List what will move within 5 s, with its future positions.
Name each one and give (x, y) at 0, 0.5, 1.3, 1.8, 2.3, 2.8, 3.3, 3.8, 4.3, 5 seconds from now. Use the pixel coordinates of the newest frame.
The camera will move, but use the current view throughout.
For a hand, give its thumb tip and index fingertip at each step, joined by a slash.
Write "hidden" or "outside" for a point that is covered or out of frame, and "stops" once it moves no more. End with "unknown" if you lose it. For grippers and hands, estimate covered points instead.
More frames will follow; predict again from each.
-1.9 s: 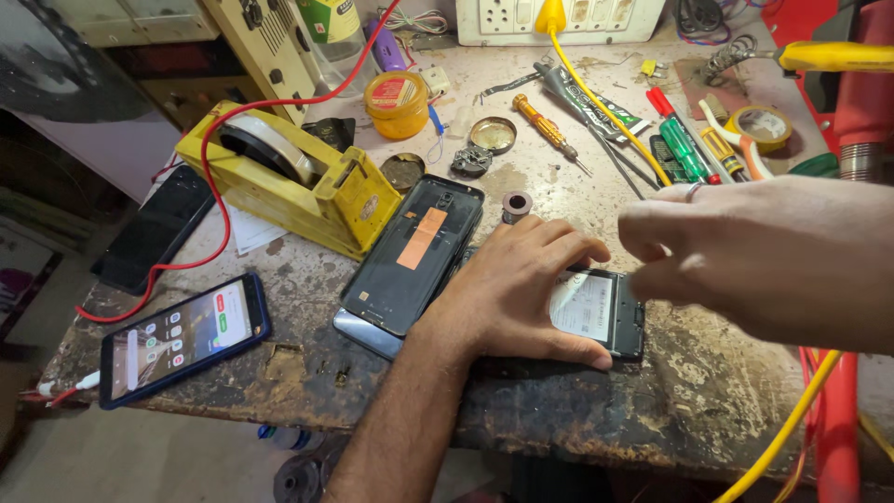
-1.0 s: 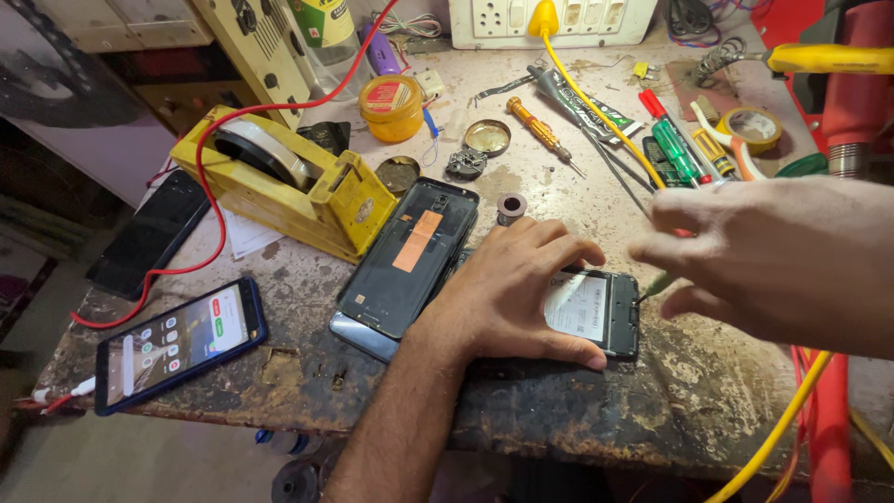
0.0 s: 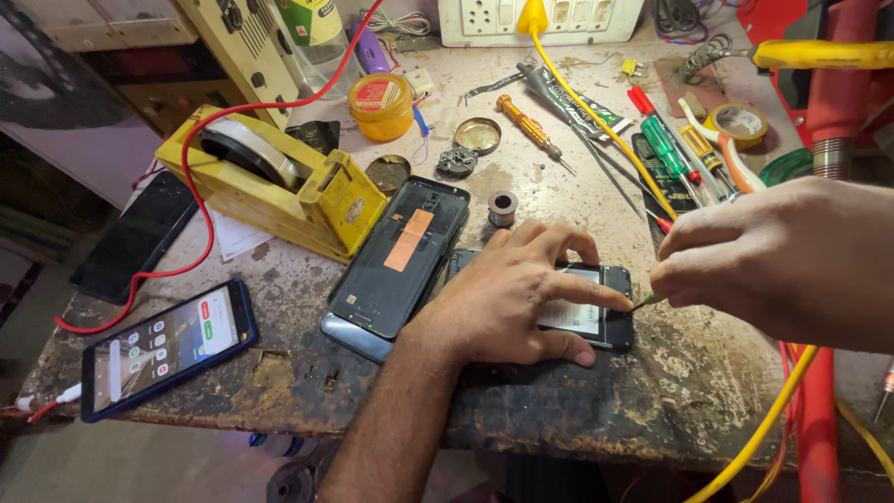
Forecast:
light green precision screwdriver: (654, 298) (648, 299) hidden hidden hidden hidden (634, 318) hidden hidden hidden
left hand: (591, 373)/(625, 315) (591, 372)/(625, 315) (588, 367)/(602, 240) (590, 364)/(592, 240) (589, 365)/(593, 253) (587, 367)/(598, 278) (585, 372)/(612, 337) (583, 364)/(586, 274) (585, 367)/(586, 274) (584, 366)/(588, 281)
right hand: (683, 313)/(652, 297) (667, 320)/(654, 301) (651, 313)/(659, 288) (666, 311)/(645, 289) (671, 316)/(642, 265) (704, 325)/(661, 313) (668, 325)/(647, 314) (656, 329)/(670, 303) (668, 323)/(674, 310) (654, 330)/(626, 289)

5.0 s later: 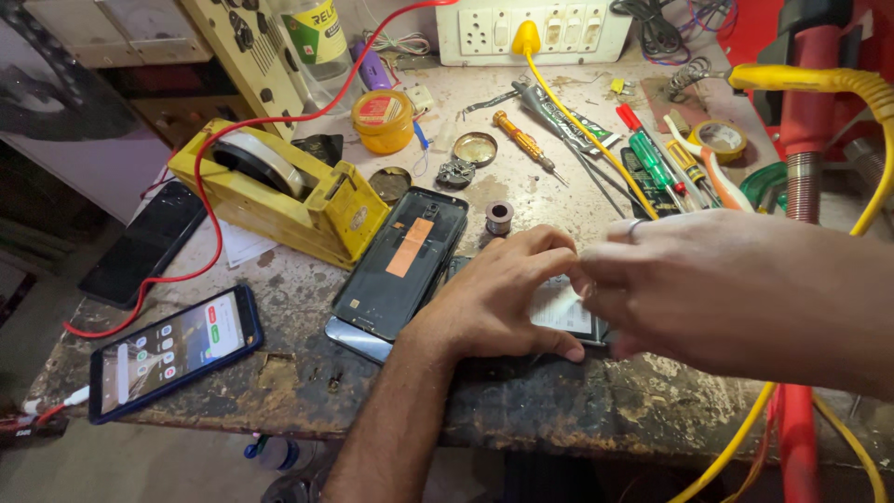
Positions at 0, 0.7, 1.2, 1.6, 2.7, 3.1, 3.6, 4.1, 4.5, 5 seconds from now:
light green precision screwdriver: hidden hidden hidden hidden (634, 309) (642, 309) (653, 309) (663, 303) (651, 220) (650, 239)
left hand: (574, 367)/(578, 285) (574, 372)/(606, 336) (578, 367)/(619, 339) (578, 364)/(622, 296) (577, 357)/(583, 288) (579, 354)/(582, 285) (580, 356)/(584, 300) (609, 344)/(612, 336) (608, 335)/(606, 330) (612, 331)/(602, 314)
right hand: (641, 332)/(614, 293) (680, 333)/(628, 323) (702, 329)/(649, 324) (681, 342)/(690, 324) (670, 343)/(652, 296) (664, 335)/(633, 304) (664, 342)/(631, 283) (676, 313)/(666, 294) (645, 221)/(643, 193) (624, 264)/(628, 243)

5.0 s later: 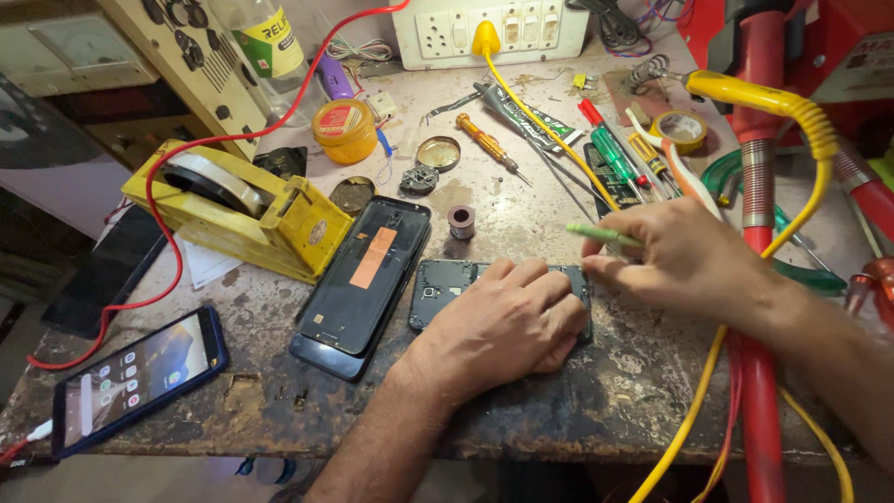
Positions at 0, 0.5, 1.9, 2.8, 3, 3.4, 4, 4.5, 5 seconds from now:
light green precision screwdriver: (609, 238) (588, 252) (608, 270) (598, 291) (595, 284) (599, 276) (639, 281) (593, 316) (623, 293)
left hand: (572, 334)/(562, 317) (549, 343)/(564, 328) (550, 348)/(571, 308) (552, 347)/(556, 305) (559, 339)/(561, 314) (565, 334)/(566, 315) (570, 318)/(563, 298) (544, 310)/(555, 279) (566, 330)/(572, 318)
right hand: (584, 264)/(589, 243) (586, 270)/(582, 244) (603, 276)/(609, 210) (595, 303)/(590, 263) (600, 313)/(583, 265) (617, 277)/(599, 234) (598, 313)/(587, 297) (598, 341)/(581, 304) (616, 321)/(604, 304)

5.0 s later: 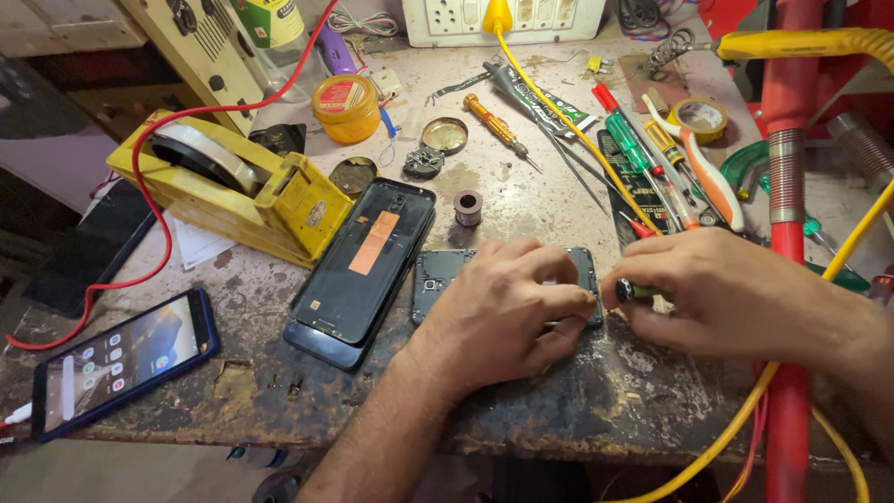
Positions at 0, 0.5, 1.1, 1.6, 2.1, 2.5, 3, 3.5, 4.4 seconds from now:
light green precision screwdriver: (637, 291) (661, 223) (622, 251) (619, 252) (615, 282) (626, 274) (636, 233) (633, 236) (624, 260)
left hand: (578, 329)/(584, 316) (583, 322)/(574, 303) (566, 317)/(564, 212) (569, 316)/(560, 201) (568, 313)/(571, 217) (579, 335)/(580, 310) (574, 286)/(575, 281) (572, 286)/(570, 279) (579, 284)/(570, 274)
right hand: (629, 321)/(617, 302) (665, 252)/(622, 164) (618, 274)/(612, 201) (610, 274)/(603, 206) (627, 317)/(611, 276) (640, 283)/(627, 236) (647, 223)/(635, 175) (641, 228)/(628, 178) (625, 264)/(613, 218)

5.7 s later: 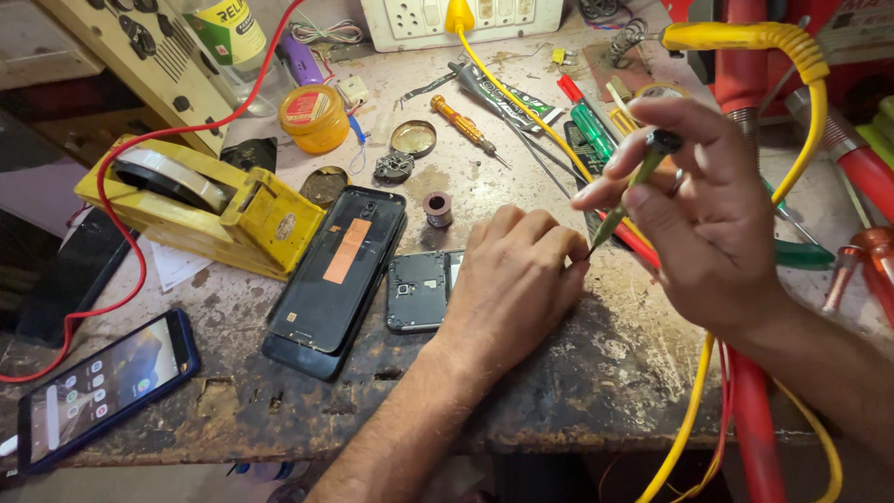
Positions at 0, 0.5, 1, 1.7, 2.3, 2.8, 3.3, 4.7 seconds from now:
light green precision screwdriver: (627, 197) (617, 188) (599, 194) (591, 203) (592, 202) (585, 204) (584, 205) hidden
left hand: (583, 266)/(577, 258) (571, 325)/(520, 197) (568, 346)/(508, 179) (568, 344)/(506, 176) (569, 346)/(509, 183) (569, 346)/(513, 183) (571, 345)/(515, 183) (544, 241)/(530, 232)
right hand: (633, 191)/(643, 115) (612, 182)/(639, 129) (595, 192)/(604, 136) (593, 206)/(577, 148) (601, 199)/(588, 148) (587, 206)/(575, 153) (594, 206)/(575, 157) (564, 260)/(555, 235)

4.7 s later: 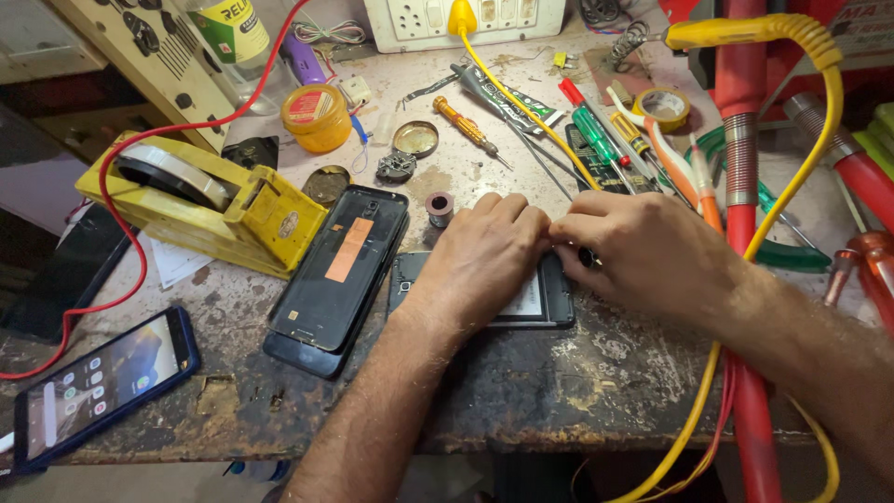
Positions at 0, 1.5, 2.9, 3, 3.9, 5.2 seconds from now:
black phone with exposed battery: (486, 289) (481, 291) (482, 293) (482, 293) (480, 293) (487, 311)
light green precision screwdriver: hidden hidden (630, 195) (629, 187) (607, 192) (547, 170)
left hand: (545, 242)/(532, 233) (566, 292)/(567, 253) (529, 347)/(512, 236) (528, 348)/(514, 235) (528, 350)/(531, 206) (544, 363)/(511, 246)
right hand: (565, 261)/(557, 236) (609, 295)/(590, 274) (651, 134)/(669, 129) (628, 156)/(671, 131) (581, 220)/(634, 126) (526, 178)/(537, 107)

